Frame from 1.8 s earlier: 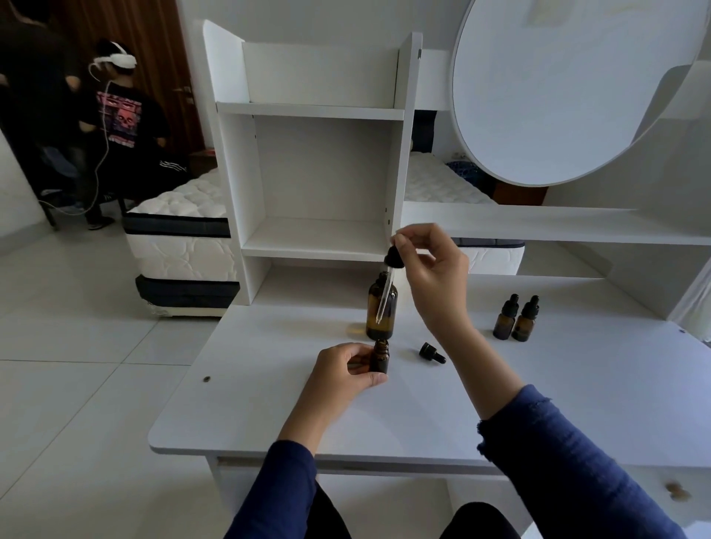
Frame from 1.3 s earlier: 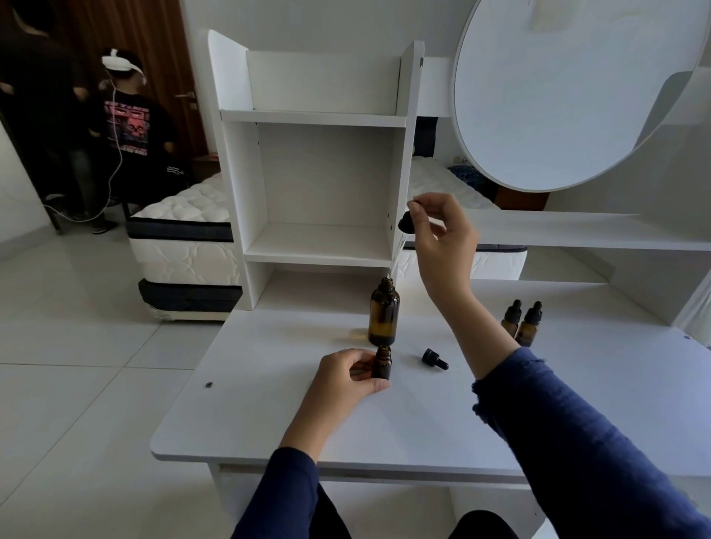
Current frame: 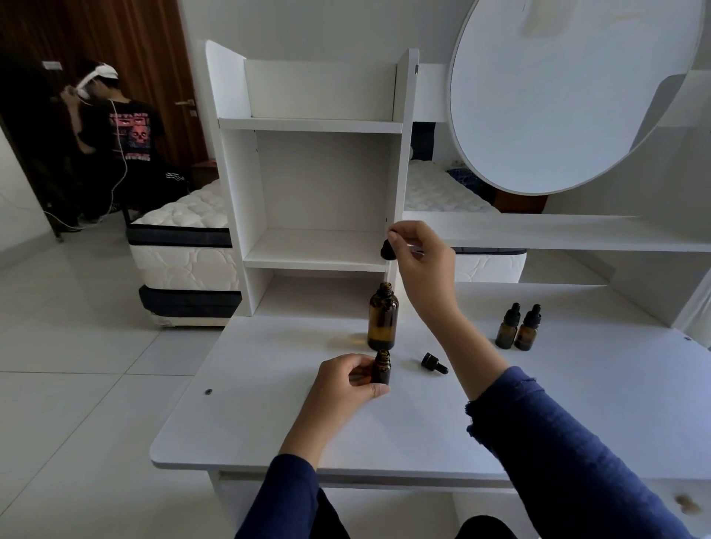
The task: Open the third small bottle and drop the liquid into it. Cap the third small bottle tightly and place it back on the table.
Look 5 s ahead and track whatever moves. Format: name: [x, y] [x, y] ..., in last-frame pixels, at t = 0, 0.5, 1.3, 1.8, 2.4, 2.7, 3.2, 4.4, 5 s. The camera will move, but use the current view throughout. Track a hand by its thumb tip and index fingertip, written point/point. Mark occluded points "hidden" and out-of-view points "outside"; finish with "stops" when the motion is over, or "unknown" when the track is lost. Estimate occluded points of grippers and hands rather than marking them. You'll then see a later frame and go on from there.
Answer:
large black dropper cap with glass pipette: [390, 249] [401, 251] [398, 292] [417, 235] [395, 250] [387, 281] stops
small black dropper cap: [433, 363] [433, 363] [433, 363] [433, 363] [433, 363] [433, 363] [433, 363] [388, 343] [384, 349]
right hand: [395, 235]/[390, 233] [411, 234]/[405, 232] [402, 276]/[396, 276] [429, 222]/[426, 218] [402, 235]/[398, 232] [395, 265]/[390, 261] [424, 322]/[425, 309] [383, 352]/[380, 339] [385, 351]/[377, 335]

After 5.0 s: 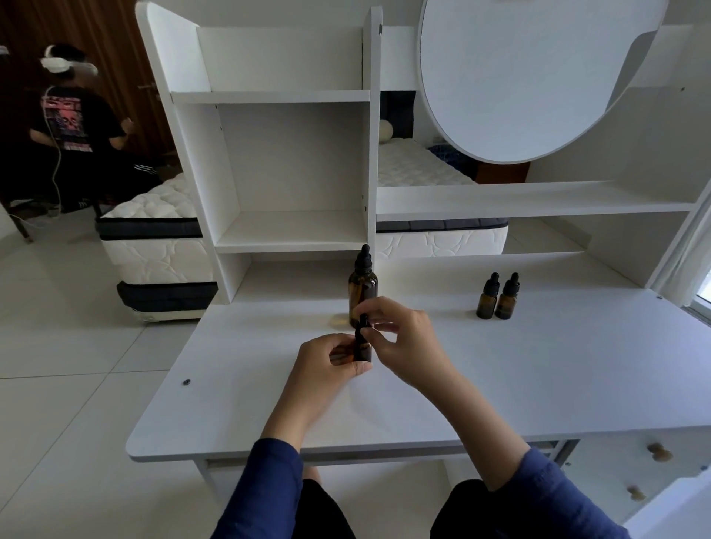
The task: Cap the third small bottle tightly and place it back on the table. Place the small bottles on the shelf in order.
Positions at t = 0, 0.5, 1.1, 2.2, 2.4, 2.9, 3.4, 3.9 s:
small amber bottle: [362, 349] [362, 350] [361, 350] [392, 305] [409, 221] [383, 196] stops
small black dropper cap: [363, 327] [363, 328] [364, 327] [407, 281] [426, 195] [387, 169] stops
left hand: [370, 361]/[370, 344] [371, 363]/[369, 345] [371, 364]/[368, 347] [352, 339]/[338, 314] [345, 337]/[333, 315] [341, 336]/[331, 313] stops
right hand: [365, 329]/[356, 313] [363, 332]/[359, 316] [368, 331]/[361, 316] [397, 288]/[406, 276] [415, 204]/[426, 191] [382, 174]/[386, 161] [386, 180]/[381, 158] [416, 170]/[422, 150]

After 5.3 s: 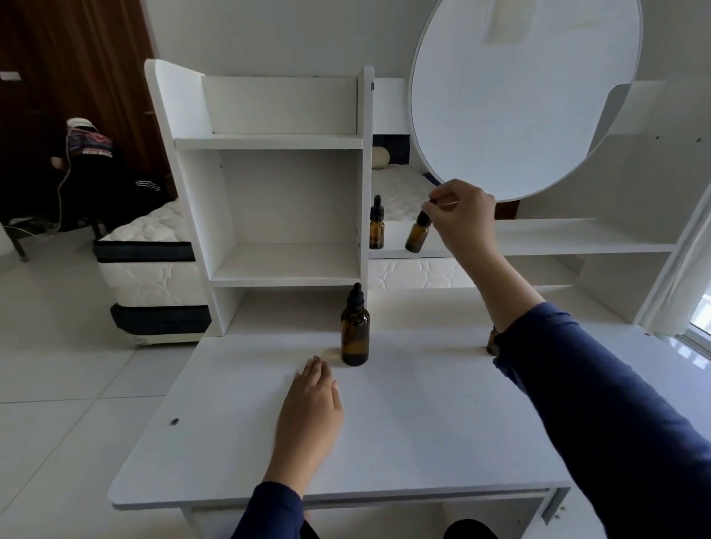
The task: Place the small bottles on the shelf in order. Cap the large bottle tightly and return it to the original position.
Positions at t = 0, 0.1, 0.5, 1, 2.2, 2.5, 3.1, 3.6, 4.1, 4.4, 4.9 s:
small amber dropper bottle with black cap: [419, 232] [408, 231] [397, 228] [391, 226] stops
small amber dropper bottle with black cap: [492, 342] hidden hidden hidden [500, 276] [444, 227] [411, 223] stops
left hand: [332, 371]/[322, 345] [332, 371]/[322, 345] [331, 370]/[322, 343] [330, 370]/[323, 344] [335, 376]/[327, 352] [334, 375]/[326, 351] [332, 373]/[323, 347] [334, 374]/[324, 350] [372, 345]/[341, 321] [366, 347]/[351, 327] [367, 346]/[353, 324]
right hand: [430, 204]/[430, 200] [418, 202]/[417, 198] [400, 199]/[397, 194] [393, 194]/[398, 186] [481, 280]/[487, 280] [432, 232]/[439, 223] [410, 234]/[415, 217] [415, 230]/[423, 210] [351, 296]/[350, 281] [351, 296]/[348, 288] [357, 290]/[349, 274]

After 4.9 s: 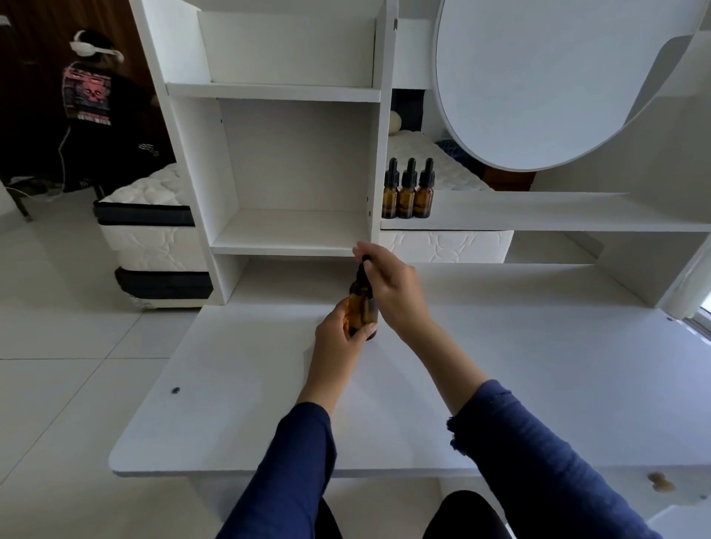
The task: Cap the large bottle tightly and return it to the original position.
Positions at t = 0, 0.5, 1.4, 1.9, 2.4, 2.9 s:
large amber glass bottle: [362, 310] [362, 310] [362, 310] [362, 310] [364, 310] [372, 296]
large black dropper cap with glass pipette: [364, 271] [366, 269] [366, 271] [366, 270] [367, 269] [376, 257]
left hand: [375, 322]/[360, 298] [373, 320]/[361, 301] [374, 322]/[361, 302] [374, 321]/[361, 301] [368, 328]/[354, 315] [354, 334]/[344, 310]
right hand: [367, 262]/[359, 246] [352, 270]/[359, 258] [348, 276]/[364, 262] [356, 274]/[364, 264] [351, 274]/[367, 262] [363, 261]/[373, 254]

